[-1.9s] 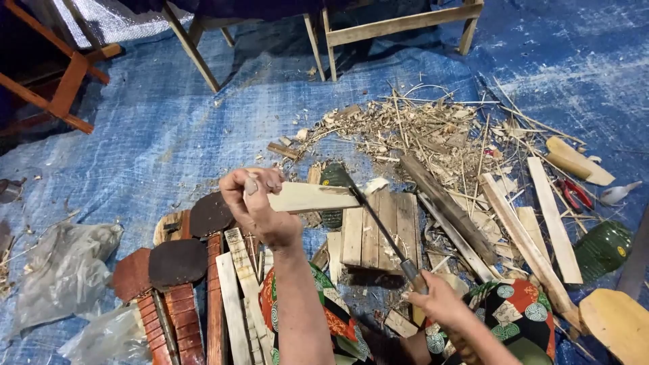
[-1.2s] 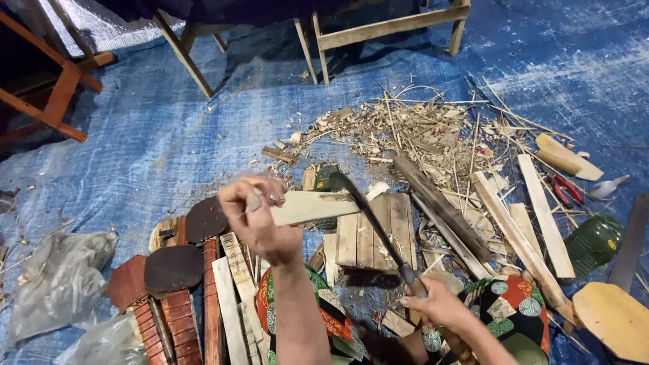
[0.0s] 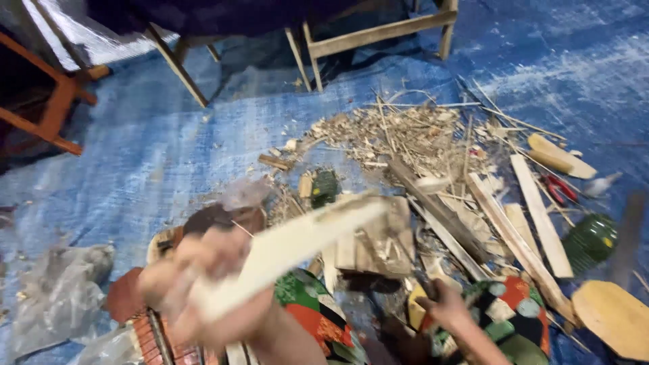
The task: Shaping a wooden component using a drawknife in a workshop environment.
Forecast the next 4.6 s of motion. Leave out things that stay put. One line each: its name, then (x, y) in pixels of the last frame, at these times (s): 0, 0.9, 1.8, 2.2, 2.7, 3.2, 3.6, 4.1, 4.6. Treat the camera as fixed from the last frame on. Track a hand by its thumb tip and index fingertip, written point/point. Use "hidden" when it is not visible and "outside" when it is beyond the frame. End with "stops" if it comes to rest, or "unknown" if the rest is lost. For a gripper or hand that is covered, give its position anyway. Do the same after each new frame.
pale wooden slat: (289, 248) (345, 244) (412, 214) (412, 236) (394, 229) (359, 243) (334, 264) (328, 280) (338, 287)
curved billhook knife: (418, 272) (454, 299) (454, 299) (454, 299) (445, 258) (456, 266) (410, 286) (382, 283) (363, 293)
left hand: (186, 304)/(182, 293) (182, 205)/(200, 202) (440, 259)/(451, 234) (440, 252)/(446, 248) (404, 242)/(405, 229) (387, 257)/(360, 226) (354, 275)/(332, 243) (339, 292)/(328, 266) (348, 301)/(334, 270)
right hand: (419, 300)/(427, 298) (497, 248)/(451, 247) (475, 258)/(466, 254) (484, 250)/(444, 255) (450, 287)/(458, 271) (487, 318)/(473, 320) (443, 321)/(421, 321) (375, 312)/(352, 271) (353, 312)/(343, 274)

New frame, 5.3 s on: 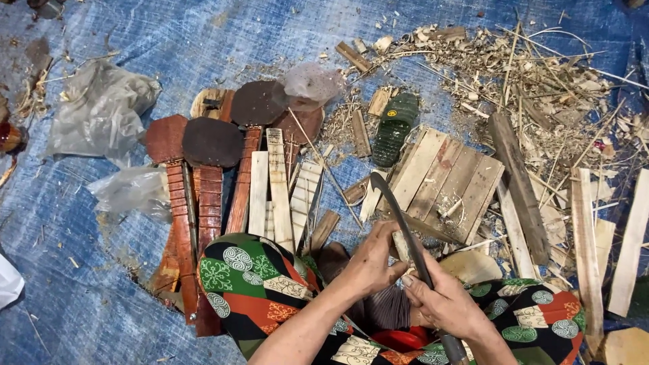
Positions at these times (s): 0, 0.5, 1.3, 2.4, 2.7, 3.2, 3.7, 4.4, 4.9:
pale wooden slat: (402, 246) (393, 245) (385, 242) (382, 241) (383, 241) stops
curved billhook knife: (418, 260) (411, 257) (402, 255) (397, 255) (398, 254) (404, 257) (410, 254) (408, 256) (403, 258)
left hand: (407, 264)/(403, 226) (400, 262)/(394, 225) (390, 260)/(384, 223) (392, 259)/(384, 220) (391, 258)/(383, 222) (396, 257)/(391, 222) (397, 260)/(395, 223) (397, 260)/(398, 224) (395, 260)/(392, 222)
right hand: (406, 281)/(406, 237) (398, 278)/(398, 236) (394, 281)/(392, 231) (387, 275)/(390, 229) (389, 278)/(390, 228) (392, 274)/(392, 229) (399, 277)/(398, 232) (397, 275)/(397, 231) (389, 276)/(394, 230)

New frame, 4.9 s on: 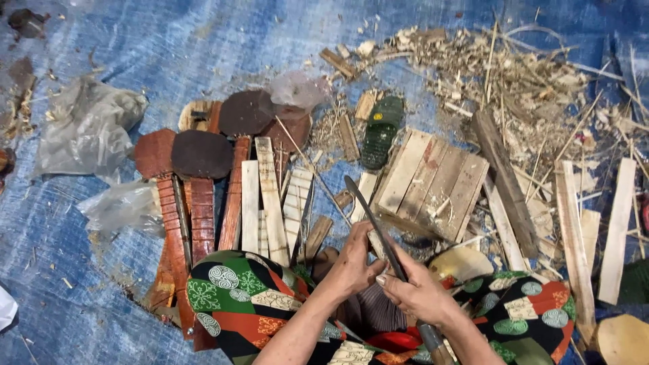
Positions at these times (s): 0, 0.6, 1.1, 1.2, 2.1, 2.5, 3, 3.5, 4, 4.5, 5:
right hand: (378, 279)/(382, 232) (382, 282)/(381, 232) (380, 279)/(381, 230) (380, 278)/(380, 230) (382, 278)/(379, 232) (381, 279)/(371, 245) (384, 282)/(380, 233) (391, 289)/(385, 235) (387, 284)/(384, 232) stops

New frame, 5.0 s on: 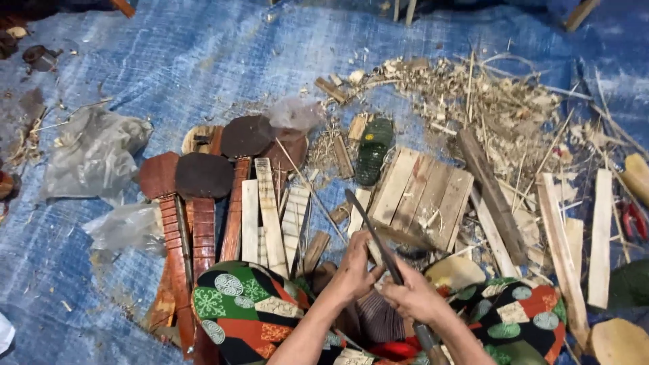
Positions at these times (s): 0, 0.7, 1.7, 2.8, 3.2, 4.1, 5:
pale wooden slat: (374, 252) (373, 247) (362, 247) (362, 247) (362, 247) (362, 247) (362, 255)
left hand: (386, 265)/(378, 233) (379, 262)/(372, 227) (344, 179)/(352, 192) (355, 177)/(354, 198) (343, 180)/(355, 179) (350, 178)/(353, 200) (363, 252)/(357, 244)
right hand: (383, 288)/(378, 245) (385, 283)/(373, 245) (366, 287)/(372, 234) (382, 285)/(371, 240) (367, 285)/(378, 239) (379, 282)/(368, 236) (384, 288)/(365, 242)

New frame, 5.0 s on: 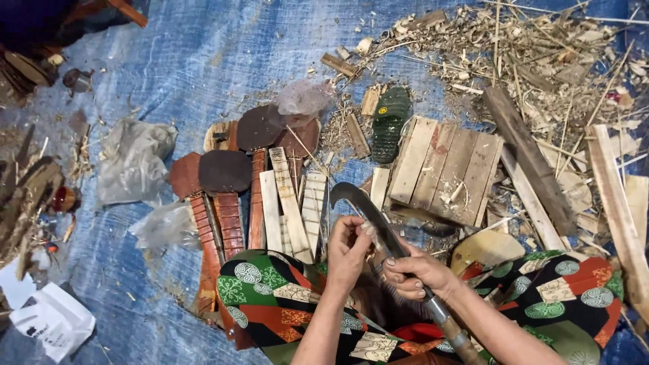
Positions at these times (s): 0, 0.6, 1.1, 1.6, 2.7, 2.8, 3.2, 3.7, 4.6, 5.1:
curved billhook knife: (396, 249) (391, 265) (380, 263) (389, 265) (393, 272) (390, 280) (394, 259) (406, 247) (388, 251) (389, 249)
left hand: (371, 232)/(365, 224) (355, 246)/(349, 241) (354, 251)/(348, 245) (355, 253)/(348, 245) (354, 254)/(348, 247) (353, 253)/(345, 247) (350, 245)/(346, 227) (364, 248)/(351, 236) (376, 250)/(365, 230) (364, 251)/(364, 233)
right hand: (391, 266)/(373, 222) (395, 286)/(396, 285) (397, 285)/(404, 283) (405, 287)/(408, 276) (403, 285)/(406, 283) (399, 295)/(405, 296) (401, 275)/(400, 274) (416, 263)/(402, 235) (389, 269)/(381, 231) (391, 272)/(382, 233)

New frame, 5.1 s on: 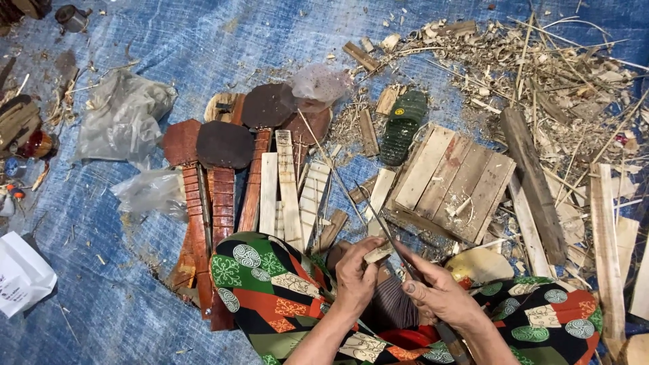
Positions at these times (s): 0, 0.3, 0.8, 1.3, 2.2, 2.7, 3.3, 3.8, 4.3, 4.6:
pale wooden slat: (378, 248) (378, 248) (376, 248) (381, 253) (377, 244) (381, 250) (385, 240) (424, 229) (446, 217) (434, 229)
curved billhook knife: (404, 261) (404, 262) (402, 262) (401, 261) (402, 256) (406, 257) (410, 246) (468, 243) (497, 223) (495, 222)
left hand: (376, 258)/(380, 241) (378, 257)/(382, 241) (370, 259)/(378, 240) (377, 261)/(382, 245) (376, 254)/(380, 237) (376, 264)/(382, 239) (378, 253)/(377, 235) (399, 262)/(389, 210) (422, 255)/(413, 254) (425, 270)/(409, 281)
right hand: (405, 285)/(397, 242) (406, 284)/(397, 243) (405, 284)/(393, 245) (405, 293)/(400, 247) (392, 275)/(392, 235) (403, 277)/(417, 236) (407, 261)/(414, 256) (453, 262)/(444, 268) (476, 232)/(481, 241) (473, 229)/(478, 238)

